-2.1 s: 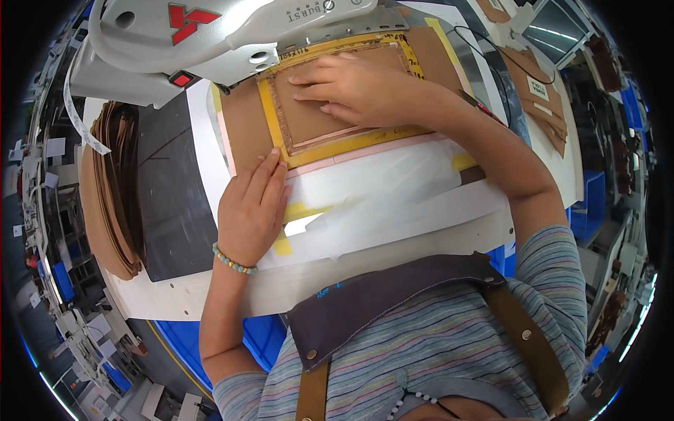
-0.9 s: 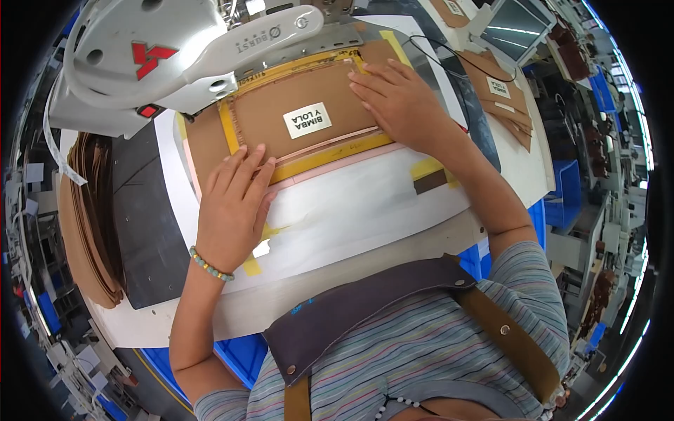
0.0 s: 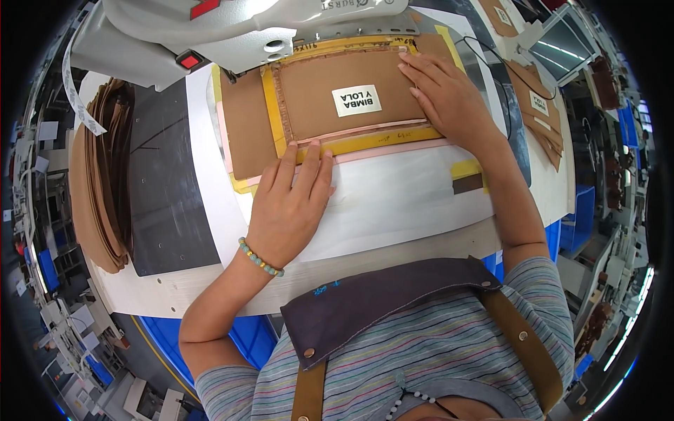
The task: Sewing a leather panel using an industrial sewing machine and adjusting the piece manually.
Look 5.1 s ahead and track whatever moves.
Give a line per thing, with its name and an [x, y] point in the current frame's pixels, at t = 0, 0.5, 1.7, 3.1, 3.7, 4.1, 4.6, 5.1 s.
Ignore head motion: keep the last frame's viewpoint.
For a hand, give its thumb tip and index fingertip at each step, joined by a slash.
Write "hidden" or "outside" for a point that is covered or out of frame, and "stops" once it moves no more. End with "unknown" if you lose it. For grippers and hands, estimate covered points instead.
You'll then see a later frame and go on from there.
red and black thread snips: [484, 118] [484, 118] [484, 118] [489, 127] [327, 119] [316, 125] stops
left hand: [323, 188]/[327, 153] [326, 189]/[327, 157] [328, 193]/[327, 159] [286, 164]/[283, 127] [300, 167]/[300, 115] [300, 168]/[292, 118] [302, 167]/[293, 119] unknown
right hand: [416, 90]/[404, 67] [336, 137]/[307, 143] [334, 125]/[309, 141] [493, 135]/[497, 123] [319, 128]/[340, 123] [311, 138]/[331, 124] [314, 138]/[328, 124] [315, 139]/[324, 123]

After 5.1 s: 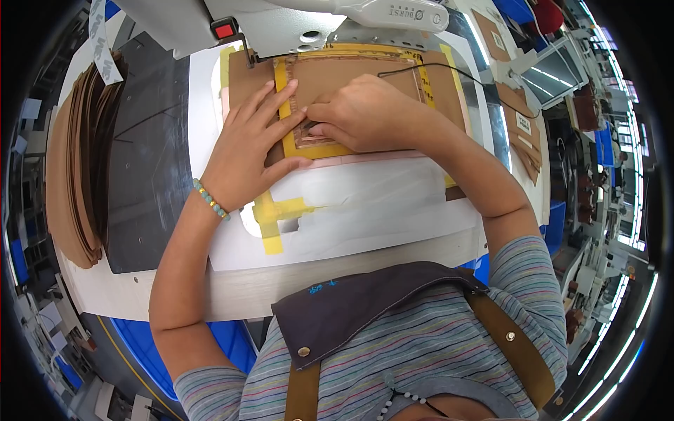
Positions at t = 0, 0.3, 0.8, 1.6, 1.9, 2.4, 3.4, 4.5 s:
right hand: [317, 137]/[326, 123] [323, 132]/[326, 122] [321, 132]/[328, 122] [312, 133]/[326, 122] [317, 131]/[324, 121] [316, 132]/[329, 125] [318, 133]/[325, 125] [329, 129]/[330, 115]

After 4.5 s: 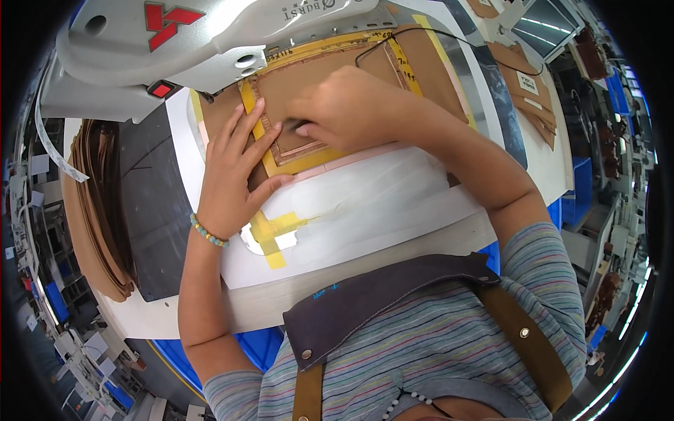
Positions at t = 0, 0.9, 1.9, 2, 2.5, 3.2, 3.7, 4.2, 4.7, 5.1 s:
red and black thread snips: [298, 124] [309, 117] [298, 132] [298, 133] [300, 133] [300, 132] [296, 127] [286, 135] [291, 132] [296, 136]
right hand: [311, 135]/[310, 119] [310, 127]/[296, 113] [304, 142]/[295, 127] [303, 144]/[294, 129] [305, 142]/[304, 127] [306, 143]/[294, 126] [300, 138]/[285, 126] [297, 142]/[296, 130] [298, 140]/[287, 126] [305, 145]/[291, 132]

